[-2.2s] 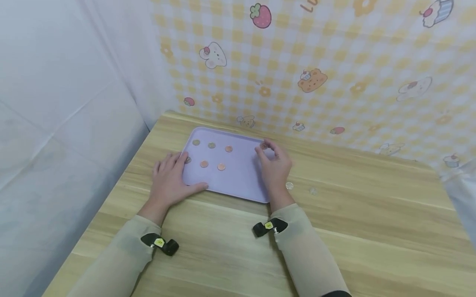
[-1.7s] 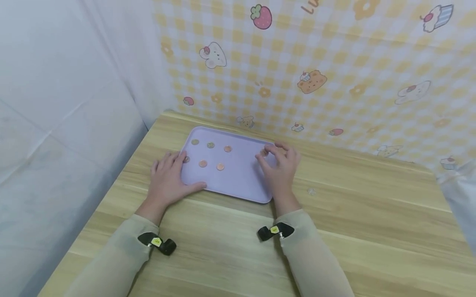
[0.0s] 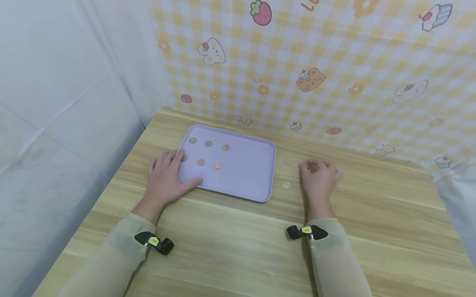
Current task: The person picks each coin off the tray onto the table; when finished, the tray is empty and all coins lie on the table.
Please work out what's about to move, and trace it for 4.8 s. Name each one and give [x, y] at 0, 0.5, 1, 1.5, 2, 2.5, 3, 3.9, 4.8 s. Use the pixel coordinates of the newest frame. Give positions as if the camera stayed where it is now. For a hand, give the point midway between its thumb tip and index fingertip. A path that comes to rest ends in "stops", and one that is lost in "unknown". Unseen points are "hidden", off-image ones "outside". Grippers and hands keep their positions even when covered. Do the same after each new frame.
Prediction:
right hand: [304, 163] [306, 163] [307, 164] [306, 163] [279, 159] [252, 160] [218, 166] [214, 170] [217, 172]

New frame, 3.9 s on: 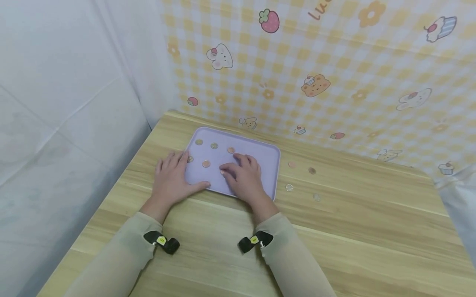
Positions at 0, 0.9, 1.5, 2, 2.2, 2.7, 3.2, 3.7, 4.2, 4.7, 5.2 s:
shiny copper coin: [222, 171] [226, 173] [224, 174] [233, 164] [233, 163] [233, 164] [231, 167] [245, 166] [274, 175] [304, 179] [334, 189]
right hand: [219, 171] [222, 173] [219, 175] [227, 164] [228, 163] [228, 164] [224, 168] [239, 165] [268, 174] [299, 180] [329, 188]

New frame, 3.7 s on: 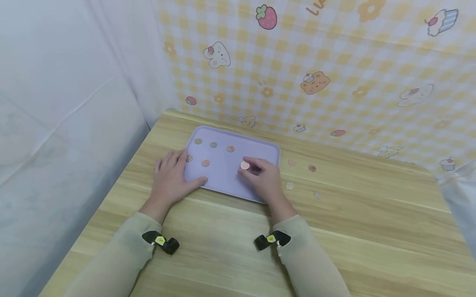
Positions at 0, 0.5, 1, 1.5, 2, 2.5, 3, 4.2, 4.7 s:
shiny copper coin: [245, 166] [274, 174] [305, 177] [336, 187] [343, 195] [344, 196] [345, 197] hidden hidden
right hand: [239, 165] [269, 173] [300, 178] [330, 186] [338, 195] [337, 197] [340, 197] [340, 195] [331, 185]

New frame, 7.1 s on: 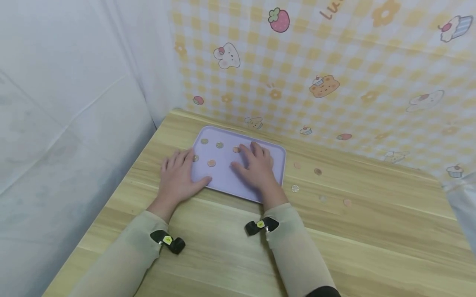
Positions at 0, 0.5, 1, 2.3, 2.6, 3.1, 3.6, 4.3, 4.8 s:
shiny copper coin: [237, 149] [237, 153] [236, 162] [239, 159] [242, 155] [241, 159] [255, 158] [302, 164] [335, 171]
right hand: [233, 154] [234, 159] [234, 163] [234, 158] [237, 155] [235, 159] [248, 158] [297, 164] [330, 170]

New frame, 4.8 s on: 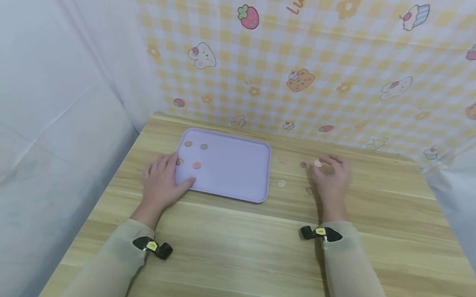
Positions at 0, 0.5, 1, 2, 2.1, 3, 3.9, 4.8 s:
shiny copper coin: [318, 163] [329, 167] [330, 170] hidden hidden hidden [324, 171] [324, 171]
right hand: [314, 163] [325, 166] [325, 167] [335, 162] [339, 161] [300, 154] [252, 150] [215, 155]

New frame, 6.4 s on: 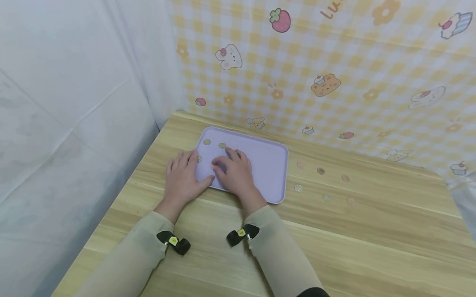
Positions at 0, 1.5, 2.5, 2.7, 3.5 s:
shiny copper coin: [213, 166] [222, 158] [222, 162] [223, 161] [240, 165]
right hand: [210, 165] [216, 158] [215, 161] [217, 160] [233, 166]

